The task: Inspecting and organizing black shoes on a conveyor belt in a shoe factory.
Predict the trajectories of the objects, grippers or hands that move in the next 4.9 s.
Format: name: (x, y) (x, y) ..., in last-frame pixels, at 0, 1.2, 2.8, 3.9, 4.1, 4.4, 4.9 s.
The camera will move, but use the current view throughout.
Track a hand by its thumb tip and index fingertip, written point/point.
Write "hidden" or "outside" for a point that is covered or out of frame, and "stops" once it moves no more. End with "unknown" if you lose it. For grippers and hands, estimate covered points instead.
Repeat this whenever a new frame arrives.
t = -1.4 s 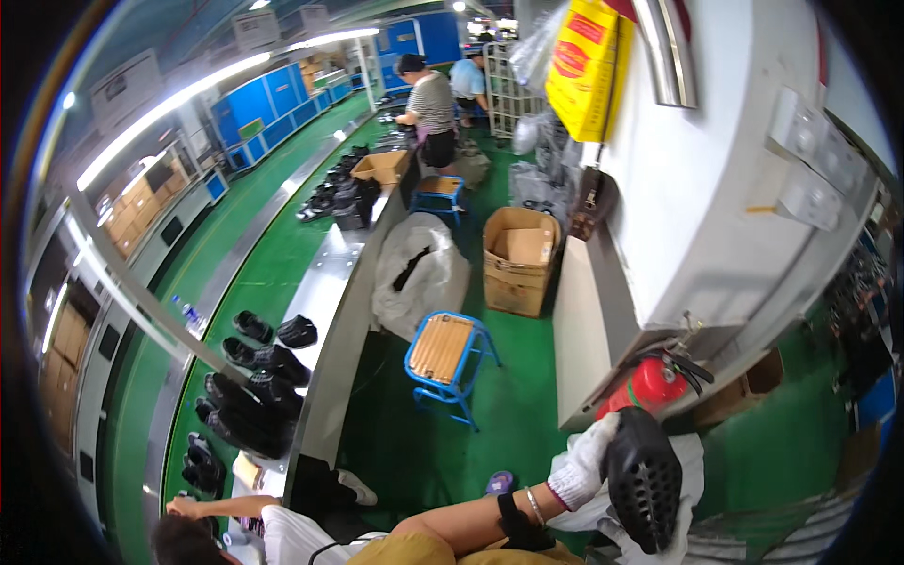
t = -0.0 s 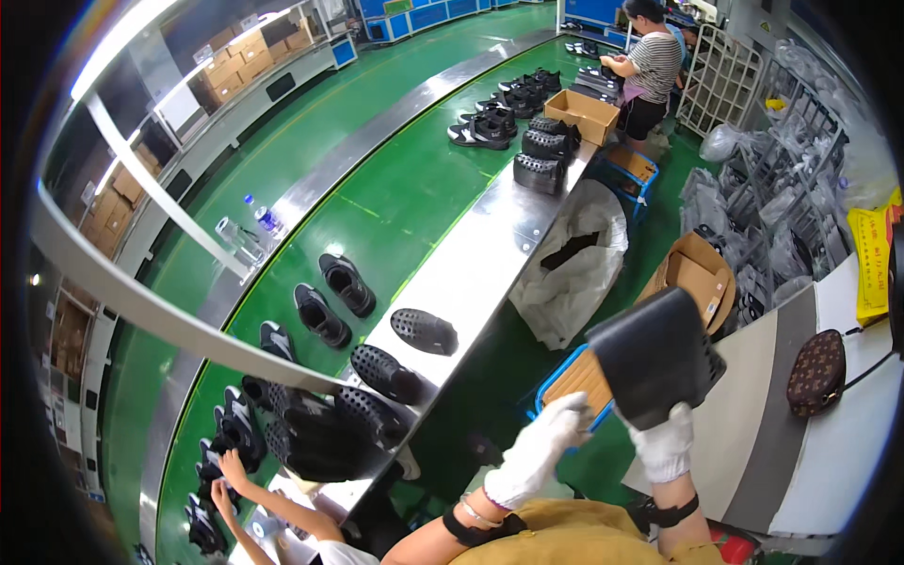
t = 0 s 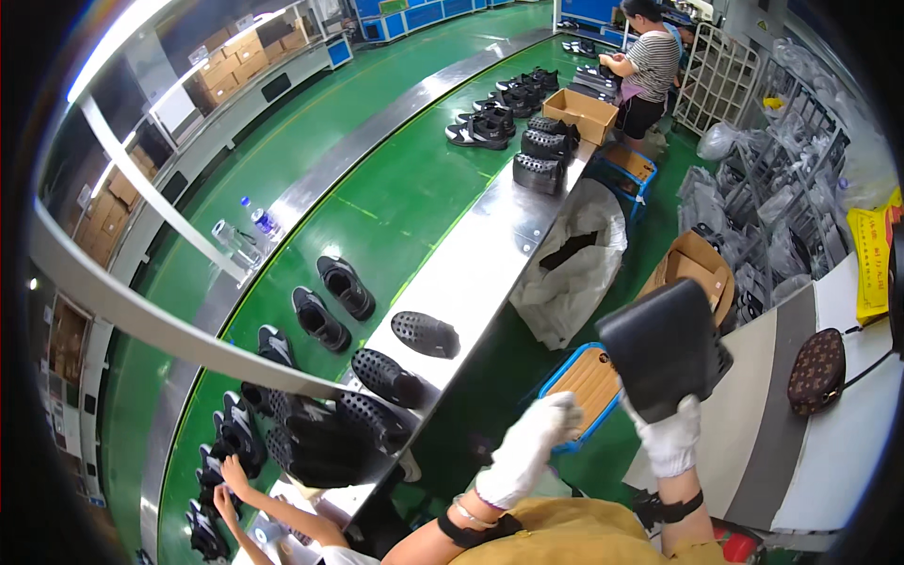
tall stack of black perforated shoe inserts: (664, 349) (631, 120) (569, 114) stops
black and grey sneaker: (476, 137) (476, 137) (476, 137) (469, 147) (473, 150) (452, 174) (462, 248)
black and grey sneaker: (484, 123) (484, 123) (484, 123) (474, 129) (477, 131) (473, 149) (476, 220)
left hand: (559, 408)/(570, 397) (477, 282)/(478, 281) (506, 272)/(491, 274) (497, 247)/(492, 258) (497, 247)/(494, 257) (494, 256)/(486, 256) (474, 288)/(459, 283)
right hand: (655, 404)/(656, 370) (644, 140)/(639, 136) (603, 129)/(608, 123) (504, 148)/(494, 141) (504, 149)/(500, 143) (467, 172)/(474, 169) (523, 241)/(526, 235)

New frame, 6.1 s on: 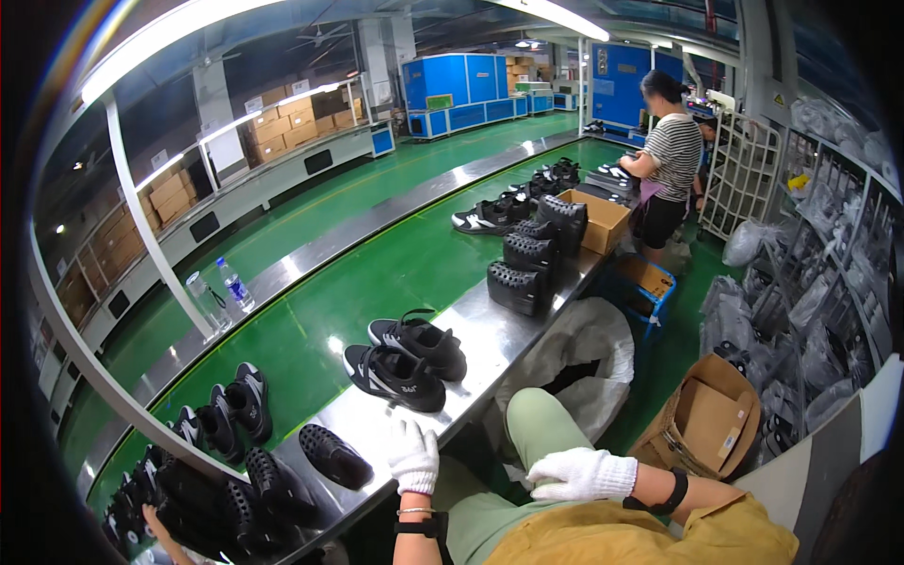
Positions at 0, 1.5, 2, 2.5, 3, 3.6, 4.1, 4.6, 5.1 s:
black and grey sneaker: (418, 346) (434, 354) (438, 358) (438, 351) (438, 351) (416, 315) (416, 333) (432, 355) (442, 351)
black perforated shoe insert: hidden (509, 272) (509, 272) (509, 272) (511, 277) (432, 345) (480, 305) (485, 344) (462, 346)
left hand: (431, 433)/(414, 427) (431, 364)/(425, 346) (422, 348)/(417, 352) (437, 356)/(423, 343) (441, 364)/(422, 342) (440, 340)/(428, 327) (445, 334)/(440, 331) (441, 342)/(435, 344) (436, 339)/(431, 342)
right hand: (535, 495)/(533, 481) (447, 364)/(434, 341) (440, 339)/(433, 339) (518, 314)/(510, 298) (532, 290)/(526, 288) (484, 364)/(463, 335) (500, 328)/(496, 307) (505, 342)/(502, 332) (468, 349)/(467, 334)

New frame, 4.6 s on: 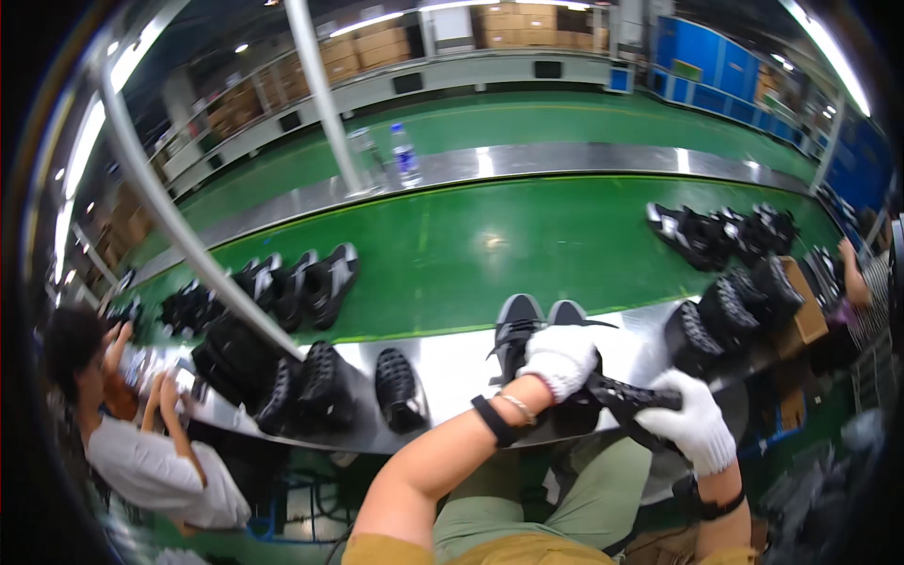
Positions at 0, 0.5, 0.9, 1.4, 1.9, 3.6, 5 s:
black and grey sneaker: (571, 360) (583, 366) (575, 361) (565, 369) (565, 372) (584, 339) (584, 339)
black perforated shoe insert: (629, 403) (606, 379) hidden hidden hidden hidden hidden
black perforated shoe insert: (398, 386) (398, 386) (398, 386) (398, 386) (398, 386) (405, 383) (592, 400)
left hand: (589, 352)/(581, 348) (586, 349)/(579, 345) (581, 349)/(587, 343) (555, 373)/(556, 362) (538, 377)/(542, 363) (438, 422)/(397, 385) (501, 397)/(483, 381)
right hand: (648, 418)/(653, 399) (609, 387)/(620, 367) (576, 387)/(598, 354) (582, 381)/(587, 377) (594, 377)/(591, 373) (433, 415)/(434, 392) (601, 428)/(618, 387)

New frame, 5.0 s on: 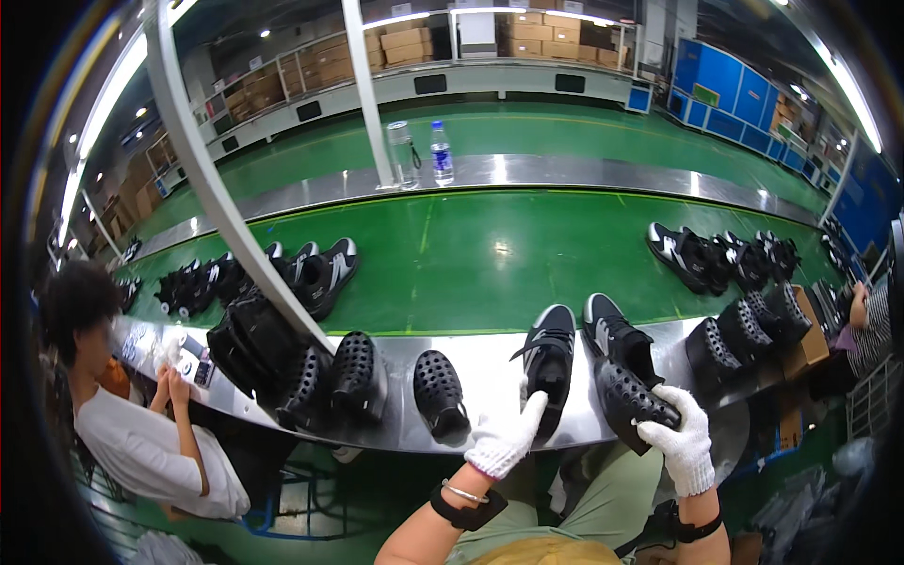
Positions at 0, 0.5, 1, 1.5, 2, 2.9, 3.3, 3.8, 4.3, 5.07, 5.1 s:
black and grey sneaker: (548, 364) (552, 369) (551, 373) (552, 375) (553, 375) (552, 387) (558, 373) (580, 334) (497, 275) stops
black and grey sneaker: (619, 346) (619, 346) (619, 346) (619, 346) (619, 346) (619, 346) (619, 346) (615, 318) (536, 260) stops
black and grey sneaker: (679, 258) (679, 258) (679, 258) (679, 258) (679, 258) (679, 258) (679, 258) (679, 258) (679, 258) (630, 260) (626, 261)
black and grey sneaker: (705, 258) (705, 258) (705, 258) (705, 258) (705, 258) (705, 258) (705, 258) (705, 258) (705, 258) (666, 270) (665, 271)
black perforated shoe insert: (636, 403) (636, 423) (586, 383) hidden hidden hidden hidden hidden hidden hidden hidden
left hand: (543, 399)/(523, 383) (562, 382)/(560, 363) (568, 382)/(567, 371) (569, 395)/(573, 383) (549, 412)/(554, 390) (533, 436)/(519, 407) (535, 405)/(523, 370) (558, 388)/(537, 367) (519, 431)/(510, 416) (518, 437)/(512, 426) (519, 435)/(512, 424)
right hand: (641, 430)/(655, 393) (645, 436)/(652, 404) (571, 406)/(593, 384) (562, 390)/(575, 365) (576, 382)/(570, 372) (581, 392)/(576, 372) (582, 397)/(588, 375) (585, 387)/(592, 371) (607, 252)/(611, 253) (629, 258)/(640, 266) (627, 263)/(638, 270)

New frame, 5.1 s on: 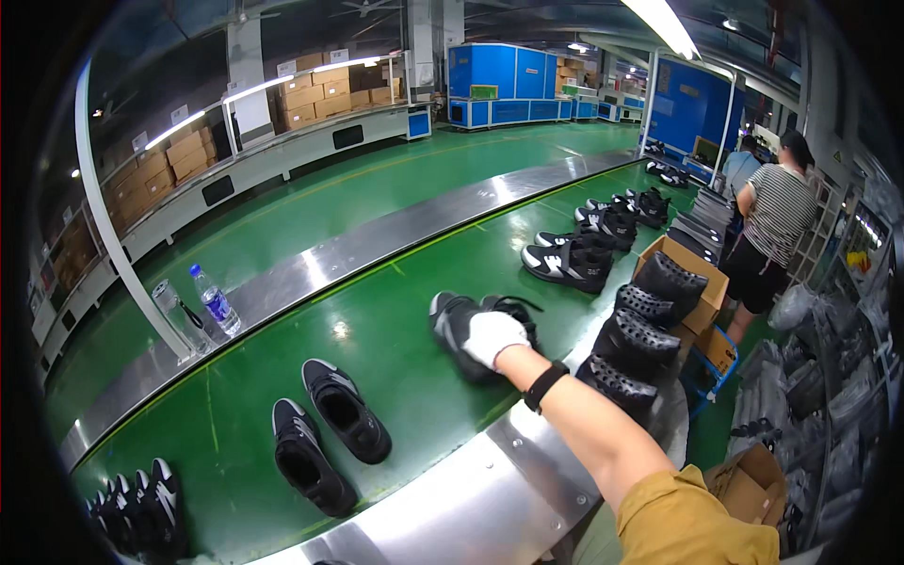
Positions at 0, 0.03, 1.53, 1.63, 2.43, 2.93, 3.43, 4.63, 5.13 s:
black and grey sneaker: (460, 336) (456, 344) (443, 499) (443, 499) (441, 498) (441, 500) (438, 502) (457, 499) (447, 496)
black and grey sneaker: (508, 322) (507, 327) (528, 476) stops
black perforated shoe insert: hidden hidden (596, 388) (596, 388) (596, 388) (596, 388) (596, 388) (598, 366) (510, 524)
left hand: outside outside (470, 549)/(414, 521) (469, 548)/(413, 520) (470, 545)/(415, 519) (472, 549)/(416, 521) (461, 540)/(424, 518) (511, 547)/(505, 537) (555, 561)/(477, 491)
right hand: (459, 334)/(475, 331) (459, 343)/(475, 340) (582, 518)/(585, 523) (582, 517)/(584, 522) (582, 514)/(584, 519) (582, 518)/(585, 522) (585, 527)/(588, 530) (638, 390)/(631, 383) (607, 557)/(600, 553)

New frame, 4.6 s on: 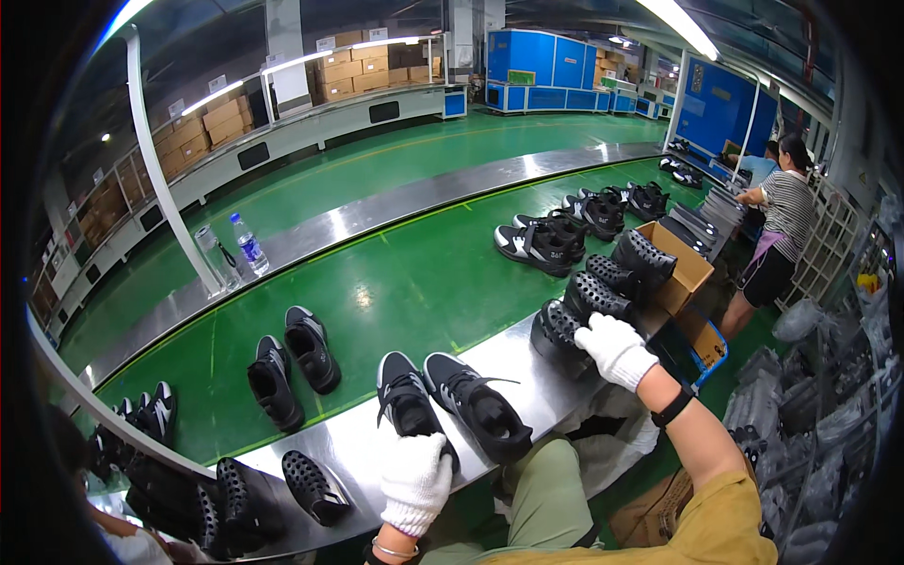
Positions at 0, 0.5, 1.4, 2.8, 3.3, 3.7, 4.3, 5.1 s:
black and grey sneaker: (476, 405) (476, 405) (466, 401) (461, 425) (462, 422) (454, 395) (465, 398) (465, 398)
black perforated shoe insert: (562, 325) (442, 426) (541, 432) hidden hidden hidden hidden hidden
left hand: (447, 459)/(442, 446) (453, 445)/(412, 378) (471, 405)/(464, 400) (438, 442)/(444, 426) (443, 440)/(445, 423) (465, 436)/(465, 426) (309, 484)/(288, 482) (311, 486)/(309, 471)
right hand: (590, 347)/(585, 340) (509, 469)/(496, 455) (560, 448)/(558, 416) (487, 410)/(483, 409) (492, 467)/(491, 444) (482, 454)/(491, 430) (342, 510)/(334, 486) (357, 521)/(358, 466)

